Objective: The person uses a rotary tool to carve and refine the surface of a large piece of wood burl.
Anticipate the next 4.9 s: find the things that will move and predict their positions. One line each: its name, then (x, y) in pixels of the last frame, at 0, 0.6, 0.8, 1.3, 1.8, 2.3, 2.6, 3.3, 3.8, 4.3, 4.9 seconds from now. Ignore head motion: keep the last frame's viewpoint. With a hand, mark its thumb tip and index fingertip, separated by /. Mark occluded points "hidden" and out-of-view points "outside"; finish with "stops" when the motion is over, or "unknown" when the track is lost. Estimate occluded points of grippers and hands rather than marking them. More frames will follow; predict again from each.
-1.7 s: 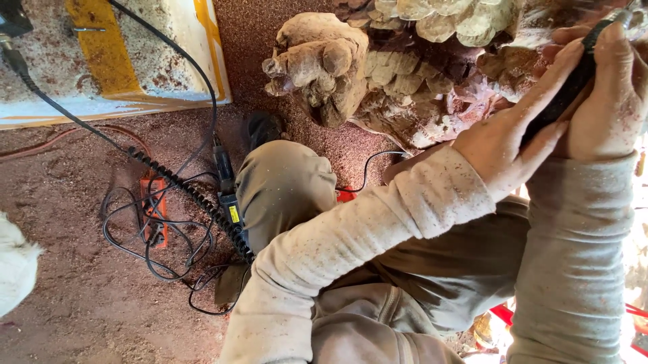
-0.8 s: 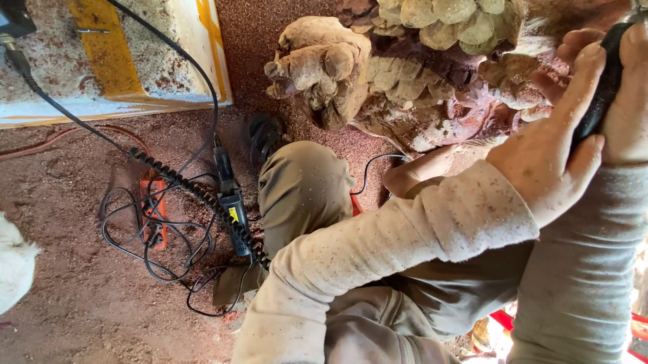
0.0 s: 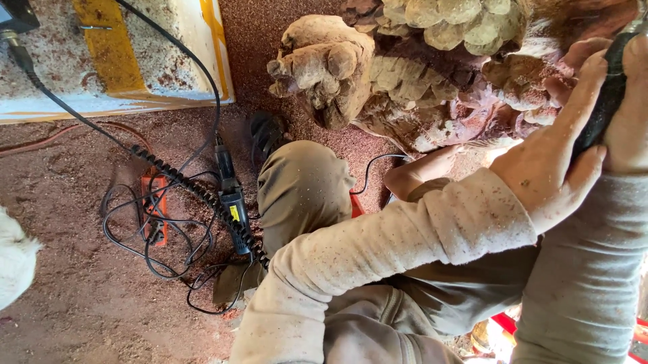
black rotary tool handpiece: (605, 105) (607, 107) (584, 113) (585, 118) (590, 100) (554, 96) (559, 83) (559, 79) (560, 82) (540, 109) (527, 118)
left hand: (596, 156)/(594, 63) (593, 157)/(595, 64) (581, 157)/(579, 72) (577, 157)/(582, 79) (587, 136)/(581, 59) (551, 125)/(558, 66) (547, 114)/(560, 65) (542, 113)/(568, 68) (535, 115)/(564, 70) (522, 133)/(536, 93) (504, 138)/(539, 92)
right hand: (641, 47)/(599, 49) outside/(612, 69) (616, 57)/(576, 66) (623, 66)/(582, 75) (629, 47)/(577, 53) (591, 52)/(565, 62) (602, 47)/(572, 48) (603, 48)/(566, 48) (605, 53)/(569, 52) (583, 65)/(558, 68) (595, 65)/(566, 70)

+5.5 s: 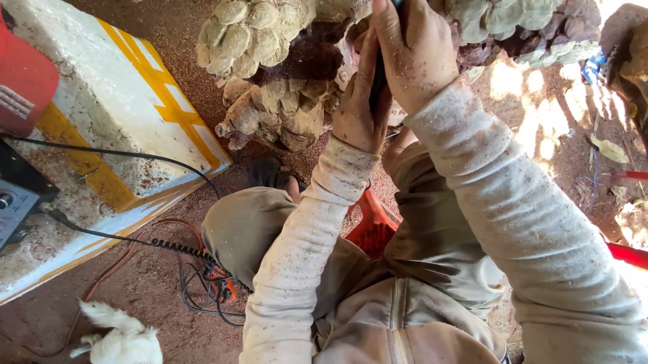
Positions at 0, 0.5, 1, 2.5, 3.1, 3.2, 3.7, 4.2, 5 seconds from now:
black rotary tool handpiece: (382, 63) (385, 62) (399, 59) (402, 52) (342, 126) (331, 128) (296, 102) (271, 109) (271, 108)
left hand: (398, 86)/(372, 40) (399, 84)/(376, 40) (409, 85)/(394, 33) (397, 83)/(393, 29) (340, 139)/(324, 97) (328, 141)/(311, 102) (297, 127)/(279, 91) (277, 129)/(259, 88) (279, 126)/(261, 89)
right hand: (377, 4)/(385, 4) outside/(388, 21) outside/(408, 21) outside/(405, 33) (326, 87)/(355, 107) (314, 92)/(348, 106) (287, 75)/(304, 82) (272, 78)/(284, 94) (272, 72)/(278, 82)

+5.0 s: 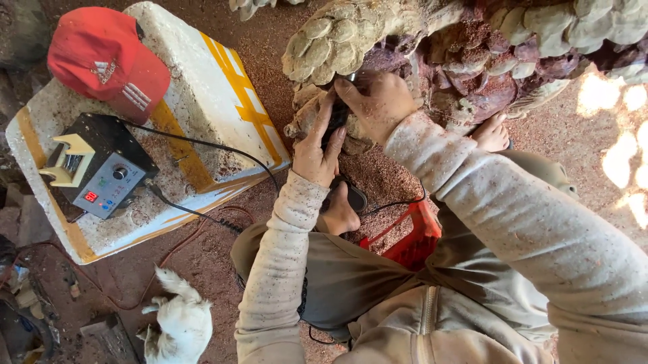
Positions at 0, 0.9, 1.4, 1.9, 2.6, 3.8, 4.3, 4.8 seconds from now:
black rotary tool handpiece: (336, 116) (336, 120) (329, 117) (330, 116) (325, 116) (320, 120) (360, 145) (403, 114)
left hand: (342, 133)/(329, 100) (340, 133)/(328, 97) (331, 131)/(321, 94) (336, 129)/(323, 89) (329, 132)/(316, 95) (330, 136)/(307, 100) (362, 151)/(357, 124) (402, 107)/(414, 88)
right hand: (340, 84)/(344, 93) (330, 87)/(350, 96) (327, 82)/(338, 107) (329, 78)/(339, 106) (323, 82)/(339, 104) (314, 89)/(342, 102) (331, 105)/(361, 107) (354, 74)/(367, 72)

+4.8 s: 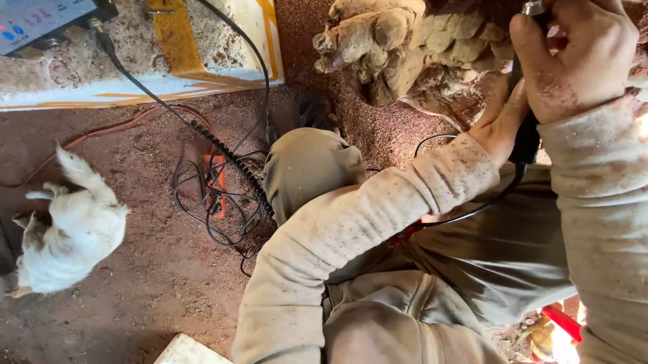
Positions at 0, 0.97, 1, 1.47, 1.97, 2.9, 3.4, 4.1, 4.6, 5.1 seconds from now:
black rotary tool handpiece: (526, 96) (541, 84) (541, 83) (537, 80) (528, 80) (562, 144) (524, 100) (491, 66) (427, 56) (407, 58)
left hand: (525, 87)/(540, 73) (539, 82)/(545, 64) (541, 80)/(538, 61) (539, 78)/(539, 59) (530, 77)/(543, 63) (534, 51)/(526, 28) (538, 70)/(542, 81) (504, 127)/(494, 32) (433, 78)/(405, 58) (407, 69)/(393, 57)
right hand: (521, 17)/(538, 22) (530, 12)/(543, 12) (532, 12)/(544, 13) (529, 12)/(544, 10) (524, 9)/outside unknown

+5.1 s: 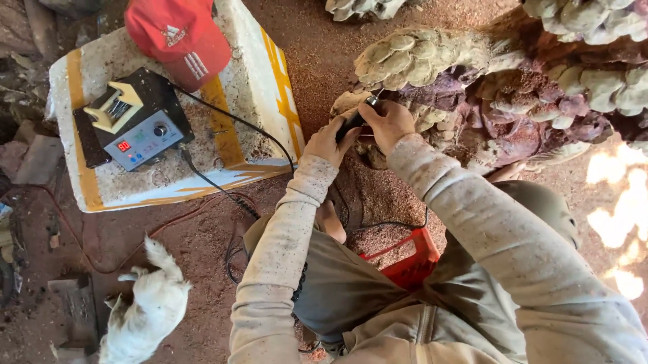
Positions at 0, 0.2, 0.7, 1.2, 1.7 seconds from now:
right hand: (363, 110)/(366, 114) (361, 108)/(364, 109) (344, 106)/(357, 112) (347, 100)/(357, 110) (368, 110)/(368, 120)

